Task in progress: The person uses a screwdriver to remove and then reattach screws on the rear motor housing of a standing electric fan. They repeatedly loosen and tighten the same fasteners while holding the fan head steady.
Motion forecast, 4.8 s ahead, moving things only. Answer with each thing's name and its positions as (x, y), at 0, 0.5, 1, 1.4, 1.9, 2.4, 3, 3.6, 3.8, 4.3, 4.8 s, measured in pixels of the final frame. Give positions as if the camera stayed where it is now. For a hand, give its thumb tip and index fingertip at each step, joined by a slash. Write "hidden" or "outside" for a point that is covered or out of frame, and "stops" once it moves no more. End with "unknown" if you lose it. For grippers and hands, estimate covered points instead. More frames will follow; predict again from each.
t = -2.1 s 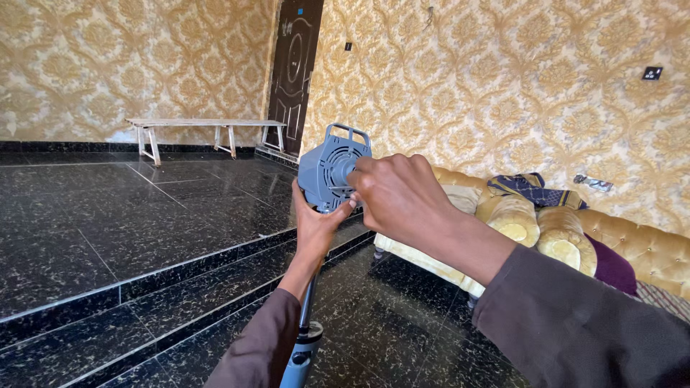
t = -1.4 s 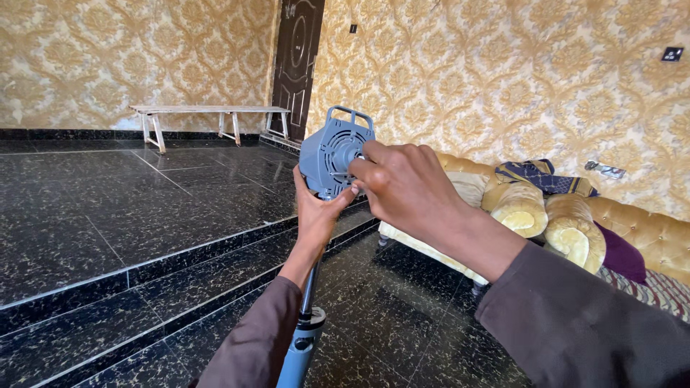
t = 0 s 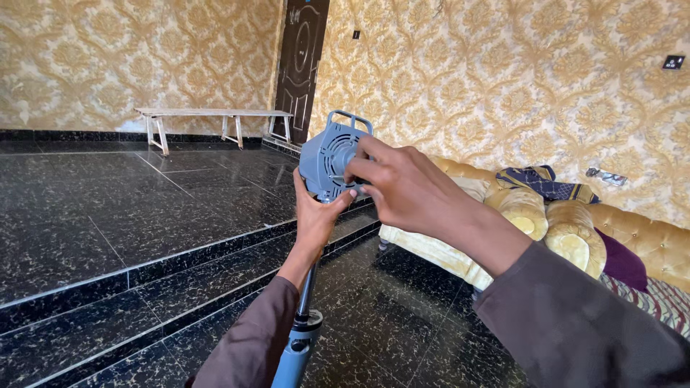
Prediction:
black-handled screwdriver: (355, 180) (357, 181) (385, 165) (428, 199) (396, 233) (387, 239) (377, 165) (352, 161) stops
left hand: (354, 192)/(315, 163) (352, 190)/(312, 161) (350, 192)/(309, 161) (342, 191)/(302, 162) (307, 173)/(293, 137) (306, 173)/(291, 136) (334, 184)/(290, 162) (336, 185)/(311, 173) stops
right hand: (365, 193)/(354, 178) (364, 191)/(345, 180) (372, 163)/(364, 160) (425, 208)/(428, 188) (408, 239)/(398, 232) (388, 253)/(387, 236) (367, 171)/(367, 159) (345, 168)/(345, 157) stops

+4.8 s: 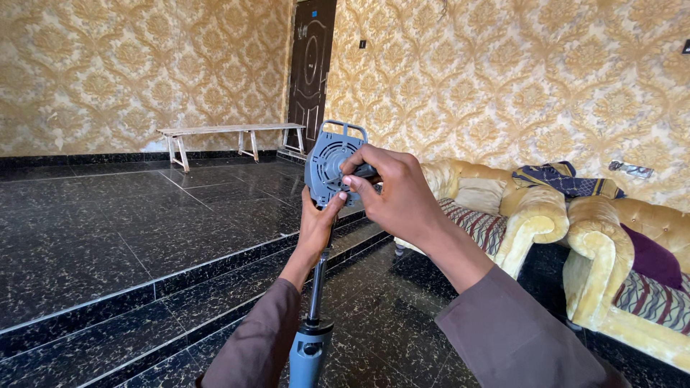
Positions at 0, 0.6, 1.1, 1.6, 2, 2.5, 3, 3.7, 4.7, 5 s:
black-handled screwdriver: (355, 176) (341, 175) (347, 185) (350, 188) (357, 177) (350, 177) (352, 173) (349, 180) (351, 179) (345, 178)
left hand: (343, 194)/(317, 182) (346, 197)/(320, 181) (349, 199)/(319, 179) (352, 197)/(318, 176) stops
right hand: (347, 179)/(350, 171) (340, 176)/(326, 163) (390, 180)/(354, 173) (355, 199)/(347, 182) (342, 169)/(335, 170) (377, 183)/(351, 173) (356, 172)/(364, 157) (360, 179)/(357, 174) (372, 175)/(353, 171) (386, 181)/(347, 169)

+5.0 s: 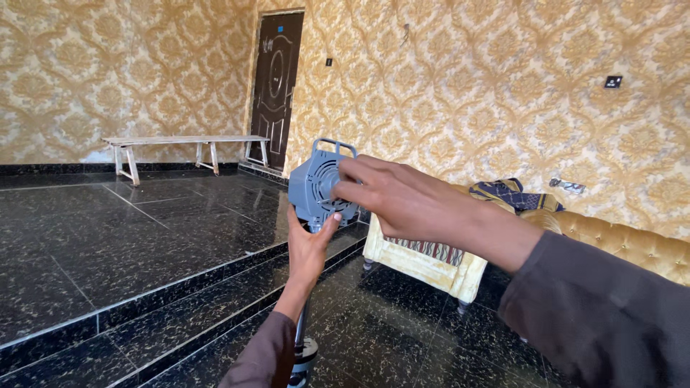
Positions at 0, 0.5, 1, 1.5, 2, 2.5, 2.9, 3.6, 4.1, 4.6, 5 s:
black-handled screwdriver: (337, 200) (336, 205) (333, 202) (336, 206) (340, 202) (336, 199) (342, 202) (342, 204) (347, 199) (339, 212) (357, 247)
right hand: (378, 203)/(339, 191) (370, 212)/(338, 201) (358, 214)/(338, 209) (353, 218)/(343, 210) (387, 222)/(348, 199) (345, 203)/(350, 200) (346, 203)/(344, 198) (349, 204)/(345, 194) (364, 205)/(348, 195) (364, 232)/(346, 222) (358, 252)/(346, 236)

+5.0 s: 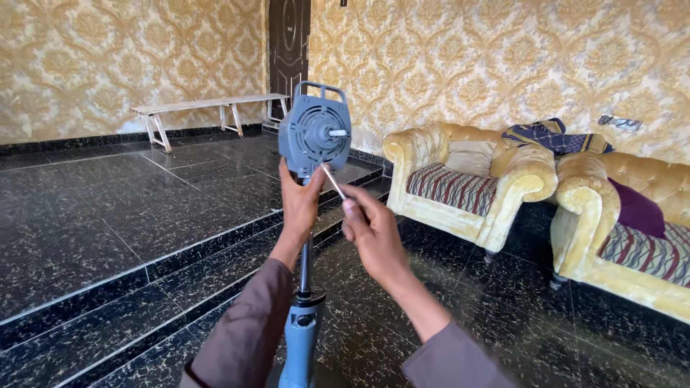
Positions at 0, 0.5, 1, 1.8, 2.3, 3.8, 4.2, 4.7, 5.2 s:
black-handled screwdriver: (345, 198) (384, 192) (352, 139) (352, 131) (402, 68) (399, 170) (397, 173) (402, 151) (393, 152)
left hand: (327, 166)/(295, 147) (293, 155)/(251, 130) (284, 148)/(277, 128) (281, 140)/(277, 123) (308, 56)/(289, 45) (345, 207)/(341, 205) (342, 225)/(334, 226) (344, 208)/(338, 206) (342, 197)/(339, 198)
right hand: (345, 203)/(334, 187) (375, 201)/(370, 199) (337, 138)/(336, 138) (332, 130)/(336, 140) (384, 63)/(382, 75) (408, 166)/(385, 185) (409, 174)/(385, 187) (410, 149)/(387, 164) (406, 152)/(382, 167)

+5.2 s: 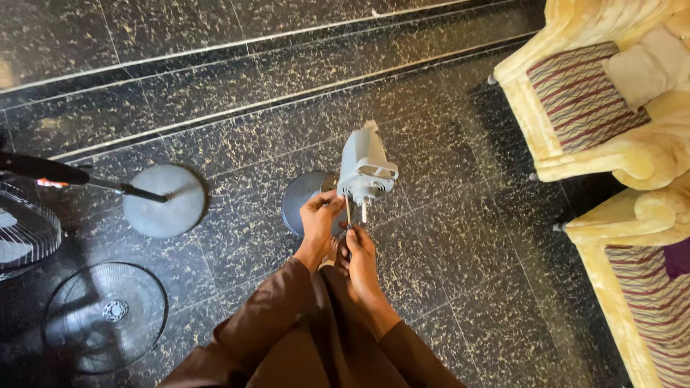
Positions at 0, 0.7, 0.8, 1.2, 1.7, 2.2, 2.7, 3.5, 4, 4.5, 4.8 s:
right hand: (350, 232)/(339, 227) (349, 229)/(339, 224) (348, 230)/(339, 222) (349, 230)/(341, 224) (353, 231)/(345, 225) (353, 232)/(345, 226) (354, 231)/(345, 223) (354, 226)/(355, 226) (351, 225)/(353, 228) (354, 225)/(354, 229) (362, 224)/(348, 232)

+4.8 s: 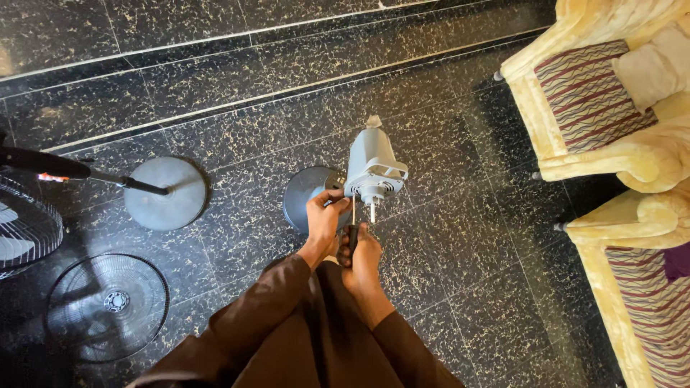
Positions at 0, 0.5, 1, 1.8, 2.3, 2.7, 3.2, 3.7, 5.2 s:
black-handled screwdriver: (354, 225) (352, 225) (352, 227) (352, 223) (340, 229) (345, 227) (342, 234) (327, 234) (317, 227)
left hand: (345, 199)/(346, 193) (344, 202)/(345, 192) (342, 203)/(345, 194) (330, 241)/(331, 248) (342, 253)/(335, 254) (335, 244)/(339, 260) (339, 259)/(328, 251) (313, 243)/(320, 248) (321, 231)/(313, 225)
right hand: (363, 222)/(348, 231) (361, 224)/(346, 228) (361, 224)/(344, 228) (350, 221)/(346, 222) (352, 214)/(337, 215) (349, 216)/(343, 206) (349, 223)/(342, 220) (372, 175)/(376, 180) (330, 186)/(322, 184)

